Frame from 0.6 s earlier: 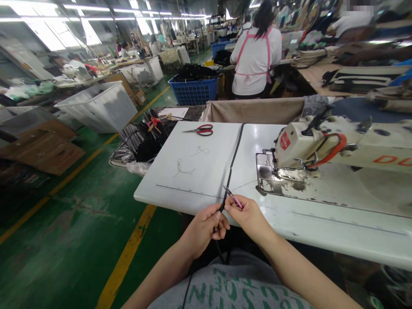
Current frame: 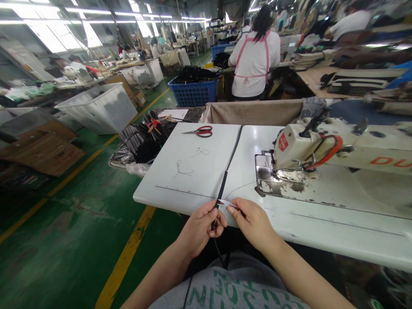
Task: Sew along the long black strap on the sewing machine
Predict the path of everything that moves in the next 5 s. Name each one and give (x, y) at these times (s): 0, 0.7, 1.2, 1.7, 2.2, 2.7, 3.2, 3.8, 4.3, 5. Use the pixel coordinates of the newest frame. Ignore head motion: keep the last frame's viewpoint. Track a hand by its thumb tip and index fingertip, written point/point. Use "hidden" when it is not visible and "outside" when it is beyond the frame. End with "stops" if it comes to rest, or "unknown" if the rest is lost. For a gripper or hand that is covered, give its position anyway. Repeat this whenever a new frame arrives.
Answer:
long black strap: (221, 190) (217, 193) (198, 179) (242, 188) (288, 191) (286, 191) (277, 186) (276, 193) (276, 191) (283, 190)
pink thread snips: (228, 203) (247, 207) (379, 192) outside stops
left hand: (221, 208)/(224, 212) (220, 204)/(221, 208) (201, 191)/(195, 189) (254, 202)/(244, 210) (270, 220)/(272, 198) (255, 183)/(248, 163) (262, 186)/(258, 166) (266, 189)/(270, 176) (267, 188)/(271, 175) (264, 190)/(263, 170)
right hand: (229, 206)/(230, 213) (254, 203)/(255, 216) (376, 191)/(377, 189) (323, 211)/(320, 202) (296, 223)/(290, 208) (292, 221)/(287, 209) (281, 208)/(275, 198) (278, 199)/(274, 189) (278, 197)/(274, 188) (281, 218)/(279, 208)

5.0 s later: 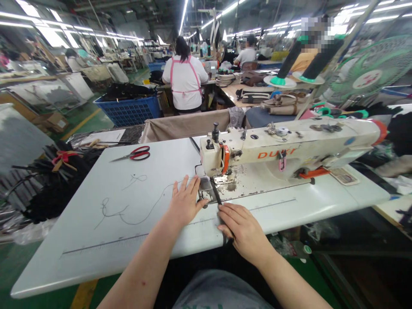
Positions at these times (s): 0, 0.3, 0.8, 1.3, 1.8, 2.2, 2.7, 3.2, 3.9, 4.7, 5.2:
long black strap: (217, 195) (217, 195) (215, 191) (216, 193) (219, 202) (221, 203) (220, 207) (218, 200) (217, 196) (216, 192) (215, 188)
left hand: (206, 198)/(202, 179) (206, 198)/(202, 179) (205, 197)/(198, 179) (201, 193)/(202, 180) (210, 204)/(214, 201) (219, 244)/(219, 238) (212, 218)/(219, 218) (205, 200)/(215, 190) (206, 200)/(216, 191) (198, 182)/(202, 178) unknown
right hand: (219, 224)/(216, 213) (218, 221)/(215, 212) (214, 209)/(212, 199) (215, 219)/(214, 207) (224, 227)/(221, 225) (222, 225)/(220, 224) (226, 234)/(219, 222) (222, 228)/(218, 216) (220, 218)/(216, 207) (220, 214)/(215, 203) (221, 212)/(214, 199)

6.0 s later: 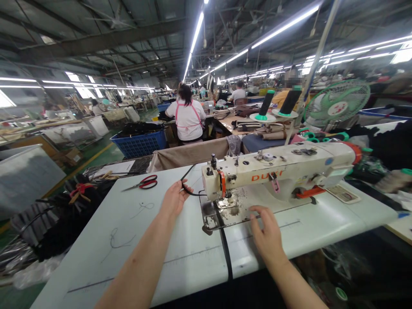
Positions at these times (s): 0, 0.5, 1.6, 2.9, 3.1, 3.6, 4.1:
long black strap: (201, 195) (191, 229) (170, 251) (168, 248) (168, 247) (172, 247) (174, 252)
pink thread snips: (276, 183) (273, 183) (185, 244) (181, 252) (182, 246) (183, 244) (193, 236)
left hand: (183, 179)/(185, 180) (178, 215)/(182, 211) (173, 267)/(172, 247) (167, 260)/(176, 248) (168, 261)/(176, 246) (171, 262)/(180, 247) (178, 269)/(181, 251)
right hand: (253, 215)/(250, 209) (267, 185)/(267, 187) (185, 243)/(190, 256) (182, 249)/(186, 259) (184, 244)/(188, 254) (184, 243)/(187, 252) (194, 237)/(200, 247)

